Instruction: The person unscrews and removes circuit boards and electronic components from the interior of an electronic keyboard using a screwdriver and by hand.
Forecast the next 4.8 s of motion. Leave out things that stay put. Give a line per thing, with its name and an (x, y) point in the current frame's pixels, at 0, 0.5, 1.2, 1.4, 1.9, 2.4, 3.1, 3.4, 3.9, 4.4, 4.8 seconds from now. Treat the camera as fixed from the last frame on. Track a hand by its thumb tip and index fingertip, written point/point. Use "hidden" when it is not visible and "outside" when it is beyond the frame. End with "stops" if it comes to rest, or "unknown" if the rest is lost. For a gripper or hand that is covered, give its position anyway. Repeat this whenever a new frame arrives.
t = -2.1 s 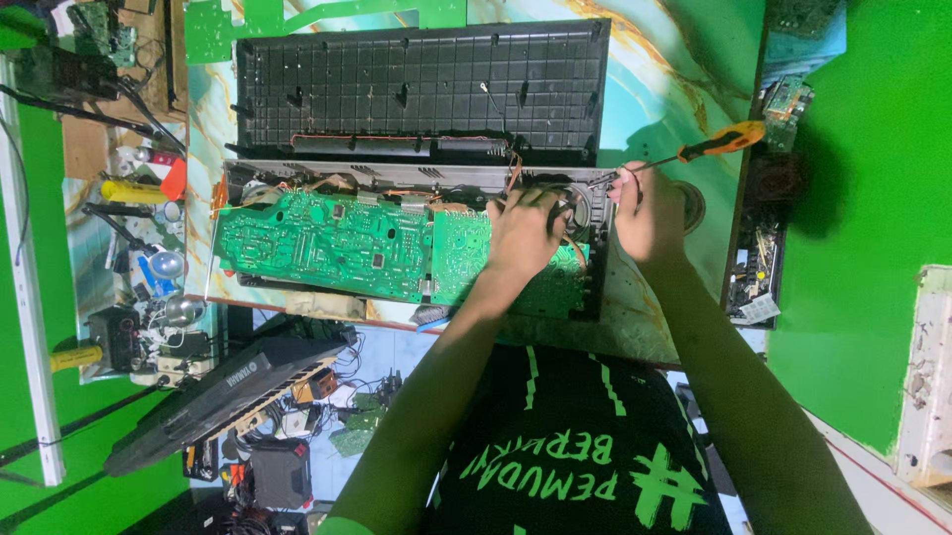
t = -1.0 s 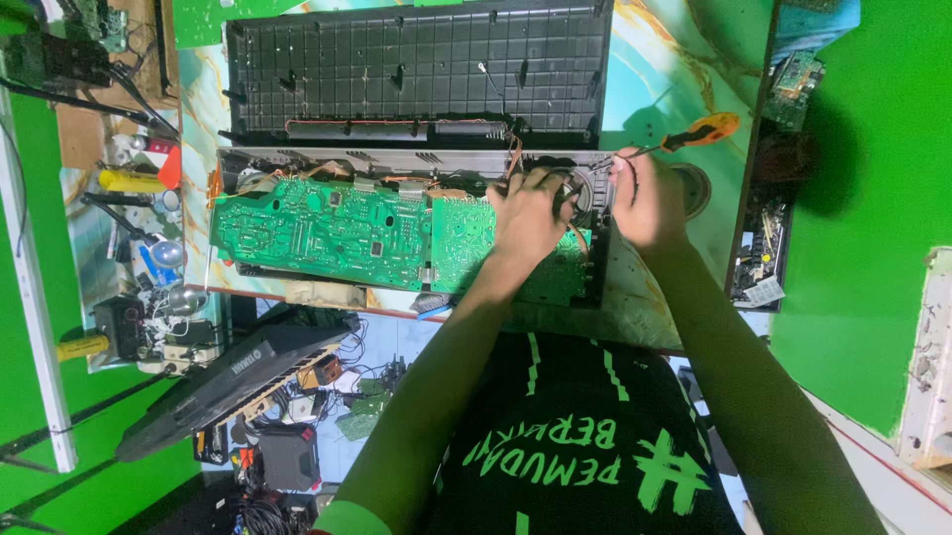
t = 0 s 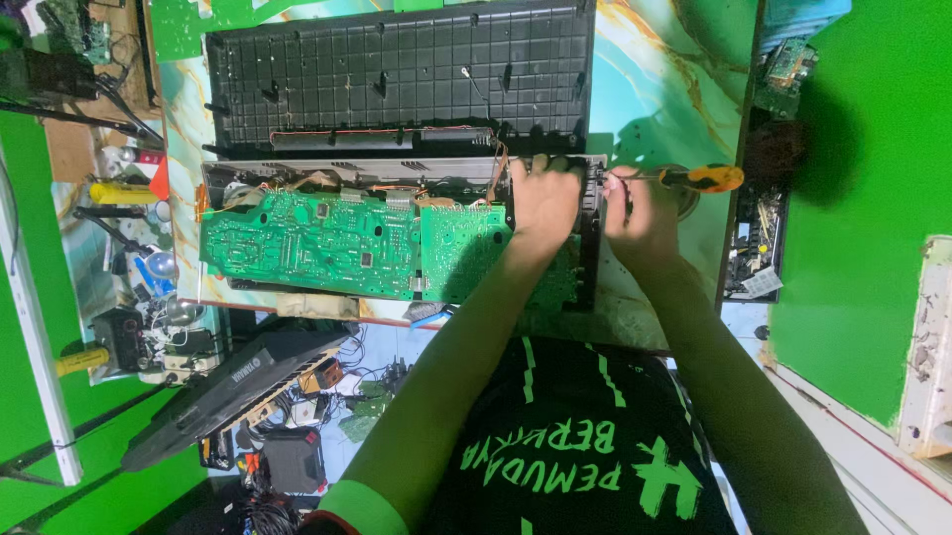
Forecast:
orange and black screwdriver: (681, 178) (703, 163) (589, 128) (577, 142) (602, 87) (581, 120) (802, 99) (655, 217) (629, 244) (619, 253) (584, 195)
left hand: (566, 188)/(569, 183) (568, 188)/(565, 180) (553, 196)/(567, 194) (546, 181)/(567, 185) (514, 183)/(542, 185) (536, 188)/(556, 188) (501, 187)/(510, 188) (497, 206)/(485, 189) (543, 205)/(506, 172) (551, 204)/(512, 174) (538, 214)/(490, 170)
right hand: (614, 178)/(614, 173) (617, 181)/(619, 175) (564, 200)/(561, 189) (568, 196)/(569, 191) (637, 137)/(644, 139) (631, 145)/(635, 145) (662, 132)/(642, 140) (570, 205)/(561, 204) (569, 206)/(567, 198) (565, 210)/(565, 198) (551, 192)/(556, 192)

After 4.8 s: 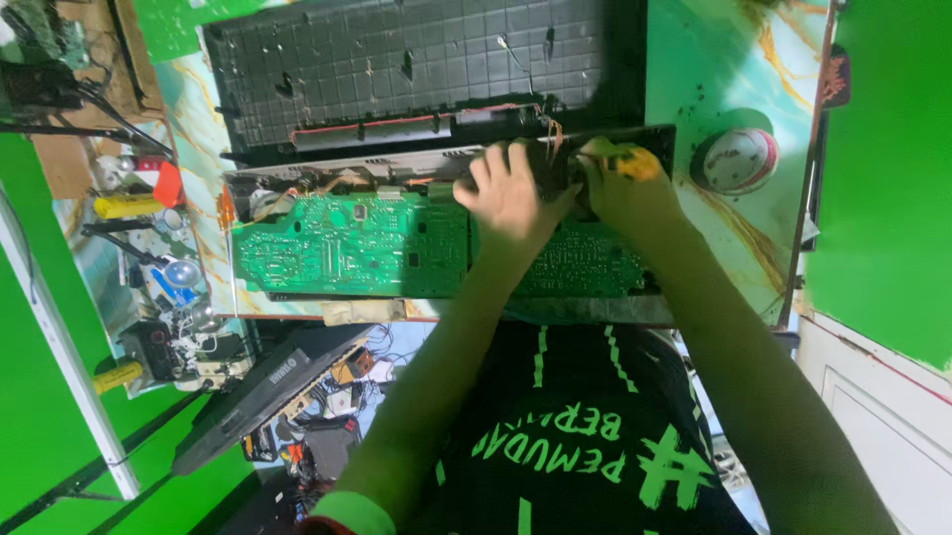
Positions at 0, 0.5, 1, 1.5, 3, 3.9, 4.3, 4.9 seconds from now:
left hand: (575, 190)/(520, 146) (614, 191)/(622, 162) (628, 193)/(635, 176) (616, 179)/(616, 171) (614, 145)/(604, 137) (608, 130)/(601, 118) (595, 117)/(591, 109) (586, 111)/(582, 102)
right hand: (585, 165)/(589, 164) (616, 181)/(608, 164) (647, 211)/(644, 184) (636, 200)/(648, 167) (597, 138)/(626, 123) (589, 113)/(613, 80) (571, 102)/(602, 85) (558, 93)/(592, 74)

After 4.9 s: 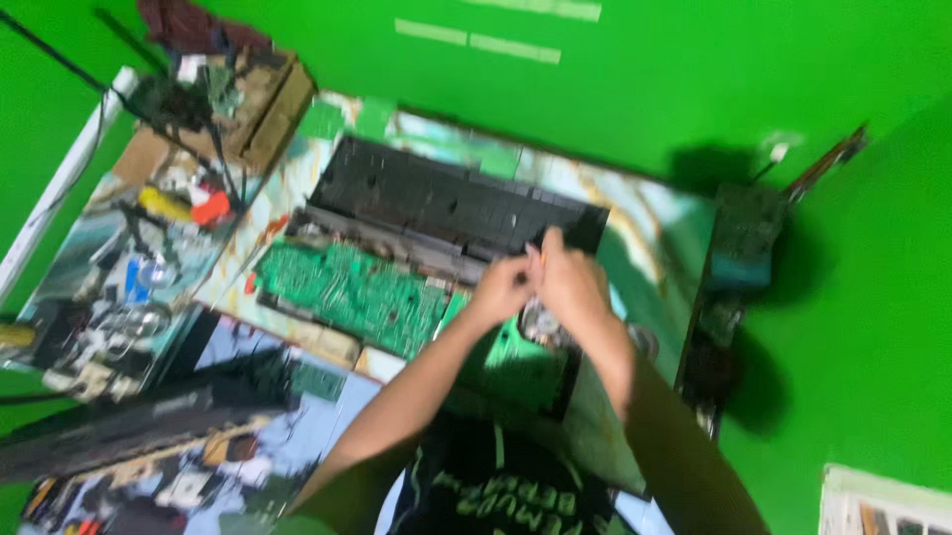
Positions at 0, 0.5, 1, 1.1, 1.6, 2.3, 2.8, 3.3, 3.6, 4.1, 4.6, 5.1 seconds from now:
orange and black screwdriver: hidden (558, 275) (557, 289) (561, 290) (553, 276) (559, 286) (550, 289) (562, 297) (554, 281) (559, 291) stops
left hand: (543, 284)/(541, 280) (547, 293)/(549, 281) (547, 302)/(555, 273) (555, 298)/(552, 267) (557, 290)/(559, 271) (551, 303)/(554, 286) (542, 304)/(545, 293) (557, 314)/(573, 300) (550, 313)/(559, 296) (541, 311)/(557, 311) (549, 315)/(563, 306) (546, 302)/(557, 280)
right hand: (529, 255)/(551, 255) (546, 278)/(562, 265) (544, 299)/(555, 262) (547, 284)/(551, 264) (554, 285)/(551, 256) (550, 283)/(565, 248) (547, 293)/(567, 282) (554, 292)/(572, 266) (553, 289)/(564, 272) (546, 298)/(563, 266) (558, 293)/(558, 267) (556, 287)/(566, 273)

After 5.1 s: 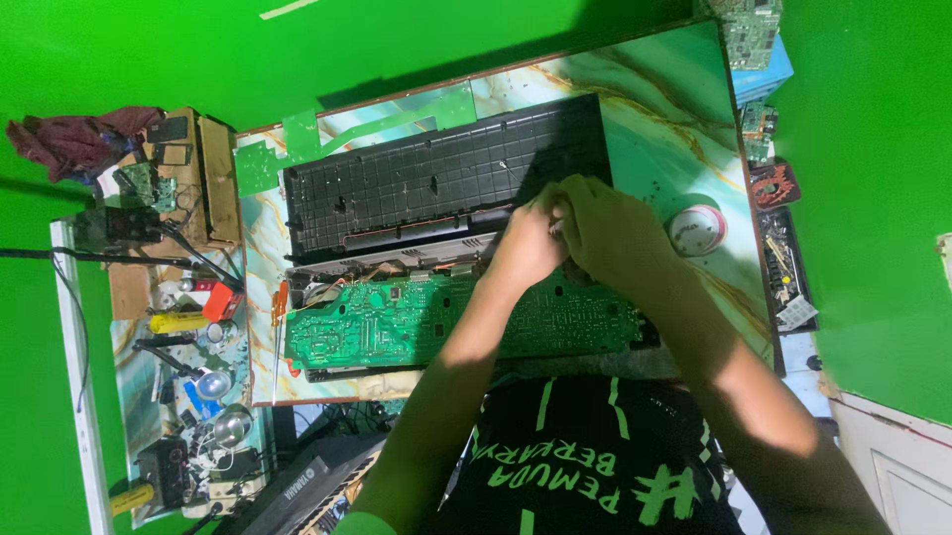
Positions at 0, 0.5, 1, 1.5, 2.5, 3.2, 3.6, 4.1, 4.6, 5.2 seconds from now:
orange and black screwdriver: (575, 215) (578, 214) (595, 203) (634, 185) (632, 233) (625, 227) (622, 233) (621, 228) (627, 227) (618, 226)
left hand: (562, 230)/(563, 200) (588, 233)/(581, 222) (575, 232)/(564, 185) (561, 251)/(557, 226) (536, 250)/(533, 238) stops
right hand: (564, 217)/(568, 195) (596, 227)/(586, 150) (581, 228)/(578, 221) (597, 212)/(594, 206) (586, 235)/(589, 228) stops

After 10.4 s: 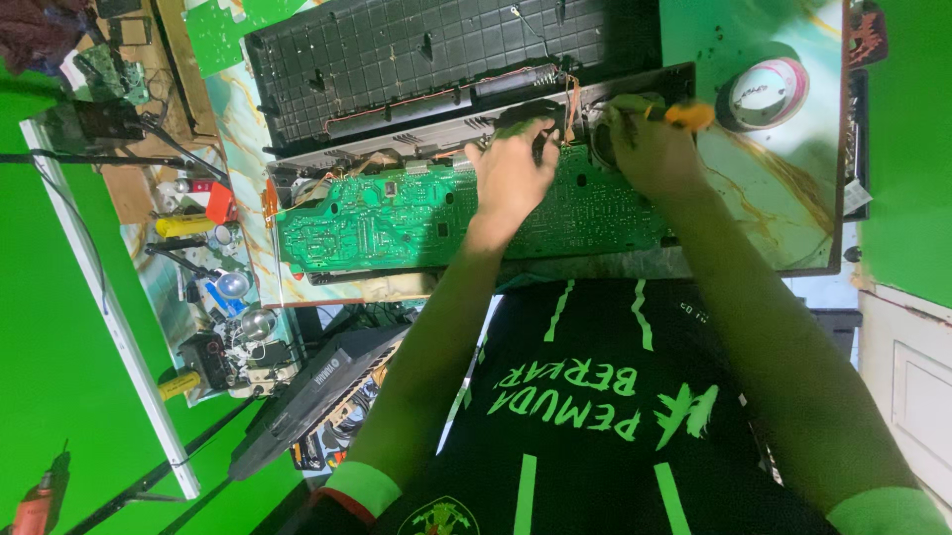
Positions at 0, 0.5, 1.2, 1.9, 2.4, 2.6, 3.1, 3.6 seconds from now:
orange and black screwdriver: (660, 114) (663, 108) (692, 101) (675, 99) (678, 98) stops
right hand: (611, 122)/(623, 122) (608, 115)/(611, 107) (622, 121)/(628, 104) (617, 117)/(622, 105) (615, 112)/(616, 101) (621, 110)/(622, 100) stops

